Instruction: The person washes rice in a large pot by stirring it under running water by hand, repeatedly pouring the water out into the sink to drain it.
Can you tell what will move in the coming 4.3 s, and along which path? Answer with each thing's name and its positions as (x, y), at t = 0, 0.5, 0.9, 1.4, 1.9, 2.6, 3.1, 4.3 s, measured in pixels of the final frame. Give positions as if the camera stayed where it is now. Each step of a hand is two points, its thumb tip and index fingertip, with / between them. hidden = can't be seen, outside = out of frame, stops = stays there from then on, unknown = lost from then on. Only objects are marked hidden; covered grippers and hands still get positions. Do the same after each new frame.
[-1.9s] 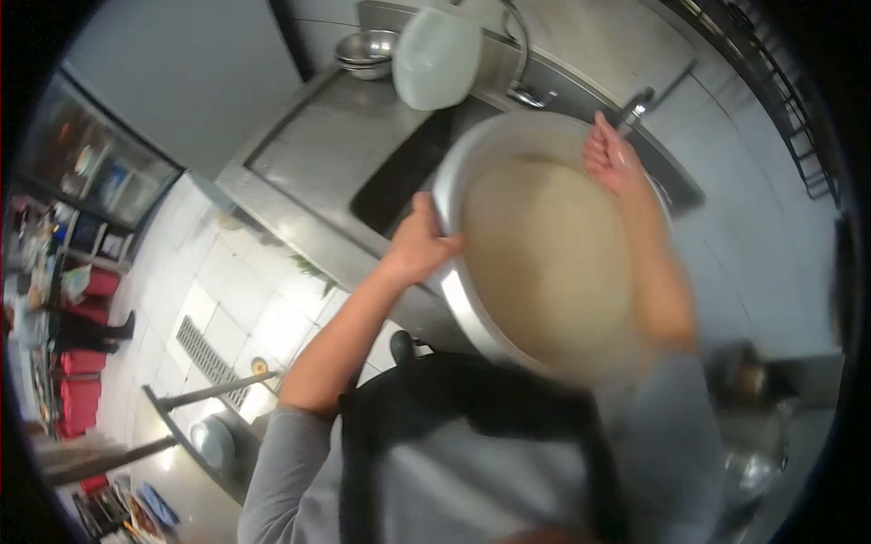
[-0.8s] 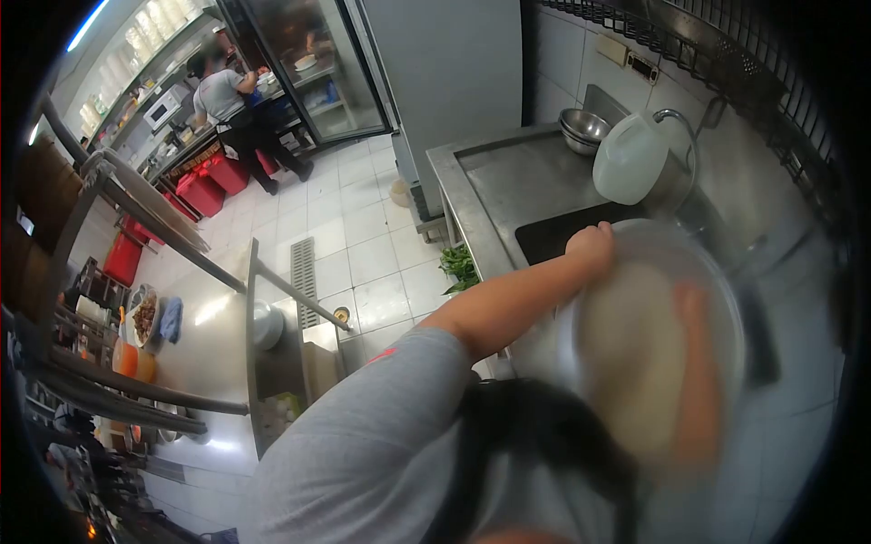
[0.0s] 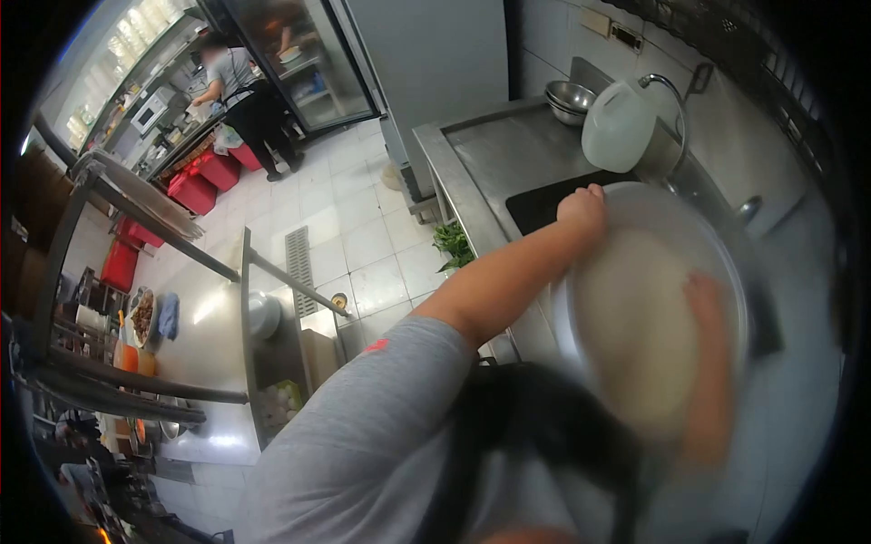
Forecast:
right hand: (685, 287)/(691, 276) (696, 281)/(696, 275) (684, 269)/(668, 294) (632, 285)/(635, 306) (626, 296)/(636, 311) (626, 298)/(633, 311) (628, 298)/(635, 309) (633, 302)/(641, 317)

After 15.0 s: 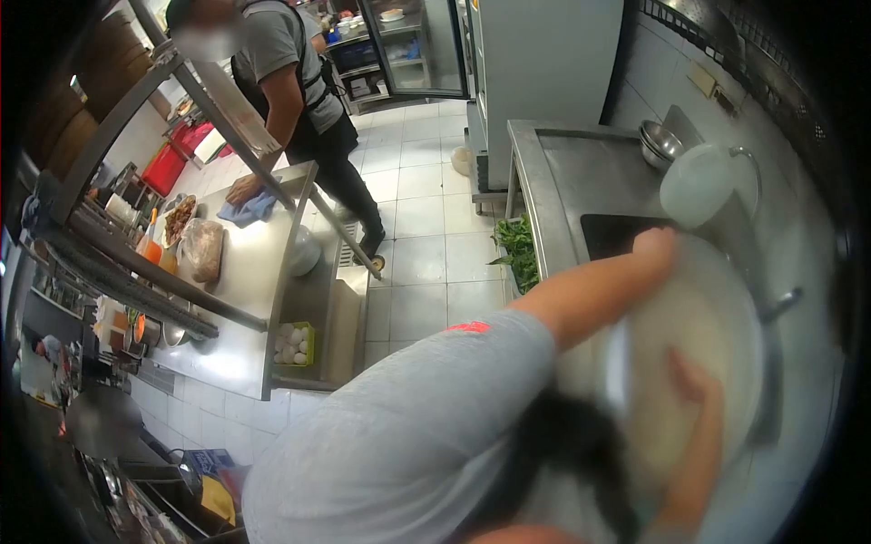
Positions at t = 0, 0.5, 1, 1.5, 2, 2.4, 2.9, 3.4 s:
left hand: (663, 266)/(663, 239) (664, 255)/(664, 226) (674, 269)/(680, 230) (670, 260)/(672, 234) stops
right hand: (677, 349)/(669, 366) (679, 344)/(673, 357) (691, 348)/(685, 352) (682, 355)/(680, 360) (680, 354)/(677, 377) (678, 356)/(681, 369) stops

